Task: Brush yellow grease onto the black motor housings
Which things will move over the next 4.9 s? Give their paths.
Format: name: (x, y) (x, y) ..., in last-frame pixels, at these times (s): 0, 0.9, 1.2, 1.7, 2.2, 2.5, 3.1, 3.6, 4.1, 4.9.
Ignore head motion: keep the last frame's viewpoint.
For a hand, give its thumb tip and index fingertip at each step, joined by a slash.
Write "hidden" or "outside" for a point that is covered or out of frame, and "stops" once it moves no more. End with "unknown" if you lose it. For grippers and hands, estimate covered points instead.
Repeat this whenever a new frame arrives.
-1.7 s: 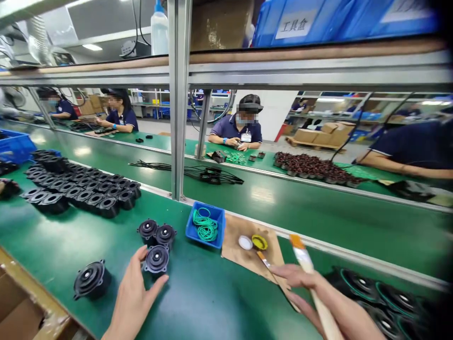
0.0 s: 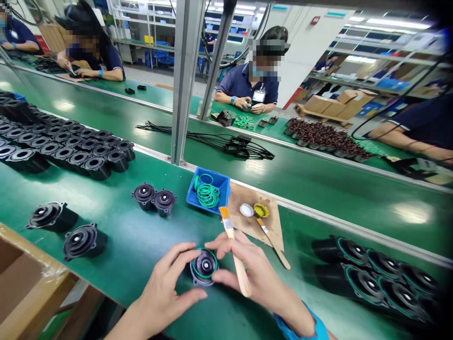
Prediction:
wooden-handled brush with orange bristles: (236, 251) (244, 299) (294, 260) (256, 267) (254, 256) (254, 257) (260, 268) (247, 303) (219, 310) (253, 287)
black motor housing: (204, 266) (204, 267) (204, 265) (203, 263) (204, 265) (208, 273) (206, 272) (202, 270) (205, 271) (217, 286)
green rubber O-ring: (205, 263) (203, 266) (203, 265) (203, 263) (204, 266) (208, 275) (210, 279) (208, 275) (211, 270) (218, 283)
left hand: (204, 287)/(200, 253) (191, 277)/(207, 277) (201, 278)/(193, 257) (206, 279)/(193, 248) (208, 282)/(196, 250) (210, 290)/(201, 257) (199, 278)/(203, 266) (196, 279)/(202, 263) (207, 280)/(204, 256) (219, 295)/(202, 270)
right hand: (211, 273)/(217, 260) (233, 298)/(219, 300) (297, 258)/(266, 236) (251, 255)/(243, 276) (242, 250)/(240, 279) (243, 255)/(235, 279) (242, 261)/(234, 282) (225, 299)/(220, 301) (223, 338)/outside (208, 311)/(239, 288)

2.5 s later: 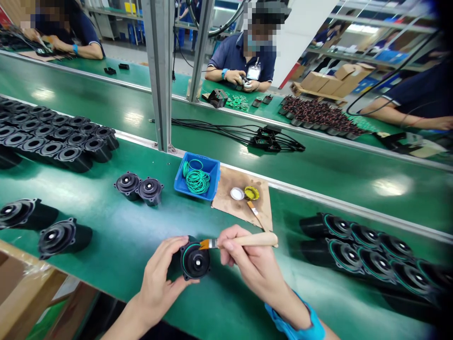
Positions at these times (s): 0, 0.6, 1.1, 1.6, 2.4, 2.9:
wooden-handled brush with orange bristles: (239, 242) (244, 253) (228, 289) (203, 295) (240, 268) (245, 271)
black motor housing: (194, 260) (192, 259) (188, 256) (191, 257) (203, 269) (201, 264)
green rubber O-ring: (195, 261) (197, 265) (195, 261) (197, 257) (206, 267) (203, 263)
left hand: (198, 274)/(188, 245) (187, 265)/(190, 253) (183, 265)/(189, 251) (194, 266)/(190, 244) (207, 278)/(190, 256) (196, 278)/(186, 248)
right hand: (227, 241)/(220, 264) (226, 247)/(219, 267) (204, 288)/(202, 288) (203, 325)/(209, 325) (196, 293)/(224, 272) (204, 303)/(231, 278)

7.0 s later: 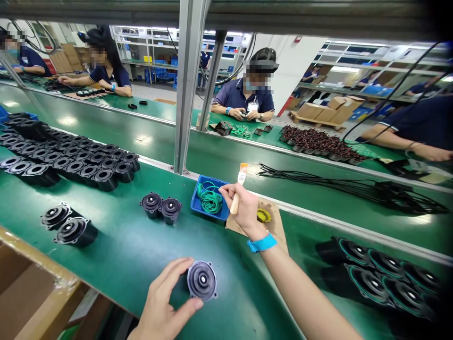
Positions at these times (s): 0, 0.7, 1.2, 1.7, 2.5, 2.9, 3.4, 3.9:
wooden-handled brush with orange bristles: (239, 190) (228, 255) (244, 300) (246, 293) (251, 282) (247, 270) (239, 263) (255, 273)
black motor housing: (201, 280) (202, 282) (203, 281) (202, 281) (201, 280) (201, 280) (202, 284) (206, 293)
green rubber O-ring: (213, 192) (202, 278) (203, 280) (203, 280) (202, 279) (201, 279) (203, 284) (210, 296)
left hand: (198, 295)/(195, 264) (203, 302)/(196, 264) (200, 296)/(199, 278) (197, 292)/(200, 275) (208, 299)/(190, 262) (208, 302)/(191, 264) (209, 308)/(194, 267) (215, 316)/(202, 278)
right hand: (222, 189)/(230, 200) (207, 263)/(222, 268) (215, 301)/(228, 313) unknown

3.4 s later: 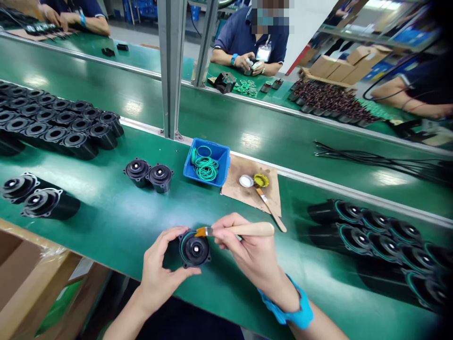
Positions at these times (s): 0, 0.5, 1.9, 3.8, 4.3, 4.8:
wooden-handled brush with orange bristles: (234, 230) (252, 241) (241, 299) (357, 235) (306, 183) (299, 186)
black motor housing: (194, 248) (197, 257) (206, 247) hidden hidden hidden
black motor housing: (50, 204) (50, 204) (50, 204) hidden (190, 237) (188, 241)
green rubber O-ring: (195, 248) (201, 259) (213, 246) hidden hidden hidden
left hand: (200, 268)/(185, 234) (205, 275)/(193, 244) (219, 263)/(201, 230) unknown
right hand: (218, 229)/(213, 244) (230, 235)/(230, 256) (231, 303)/(231, 300) (326, 221)/(317, 218) (343, 196)/(301, 189) (394, 209)/(329, 191)

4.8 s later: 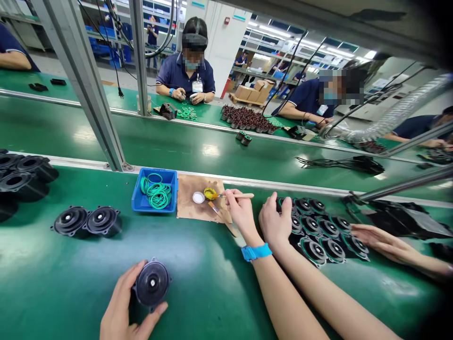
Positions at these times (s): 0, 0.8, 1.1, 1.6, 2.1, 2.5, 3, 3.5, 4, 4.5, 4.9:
wooden-handled brush with orange bristles: (234, 195) (230, 201) (235, 201) (237, 195) (244, 195) (198, 252) (206, 208) (148, 190) (154, 193) (150, 192) (165, 185)
black motor housing: (151, 284) (151, 285) (151, 284) (151, 284) (150, 285) (149, 288) (140, 291) (146, 295) (149, 298) (142, 306) (142, 307)
left hand: (156, 294)/(142, 266) (155, 296)/(142, 265) (154, 295)/(141, 265) (154, 295)/(140, 264) (156, 295)/(141, 265) (156, 295)/(140, 271) (161, 308)/(147, 261) (158, 311)/(146, 266) (160, 308)/(142, 272) stops
right hand: (284, 202)/(253, 195) (221, 200)/(220, 203) (226, 199)/(226, 203) (234, 189)/(227, 194) (245, 186)/(237, 193) (196, 241)/(193, 250) (197, 209)/(187, 208) (152, 196)/(154, 206) (153, 196)/(155, 205) (153, 195)/(153, 203) (161, 192)/(162, 200)

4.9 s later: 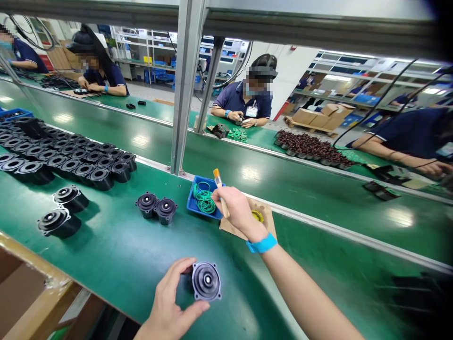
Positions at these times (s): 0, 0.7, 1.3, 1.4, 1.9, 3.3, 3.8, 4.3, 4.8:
wooden-handled brush with orange bristles: (222, 194) (232, 278) (240, 312) (241, 318) (286, 280) (255, 275) (268, 276) (265, 285) (260, 325)
black motor housing: (205, 281) (207, 282) (208, 282) (207, 283) (205, 281) (206, 284) (208, 292) stops
green rubber O-ring: (209, 199) (207, 278) (208, 282) (208, 283) (206, 280) (206, 284) (209, 293) (217, 301) (218, 295)
left hand: (204, 298)/(194, 262) (210, 303)/(200, 272) (196, 292)/(197, 267) (195, 292)/(195, 264) (206, 296)/(193, 271) (210, 303)/(197, 267) (210, 305)/(200, 275) (201, 302)/(210, 290) (204, 298)/(212, 283)
right hand: (216, 198)/(217, 206) (215, 312)/(224, 295) (226, 307)/(224, 319) (229, 314)/(224, 326) (294, 284)/(262, 279) (250, 270)/(246, 296) (252, 272)/(248, 290) (250, 276)/(244, 297) (237, 318)/(231, 325)

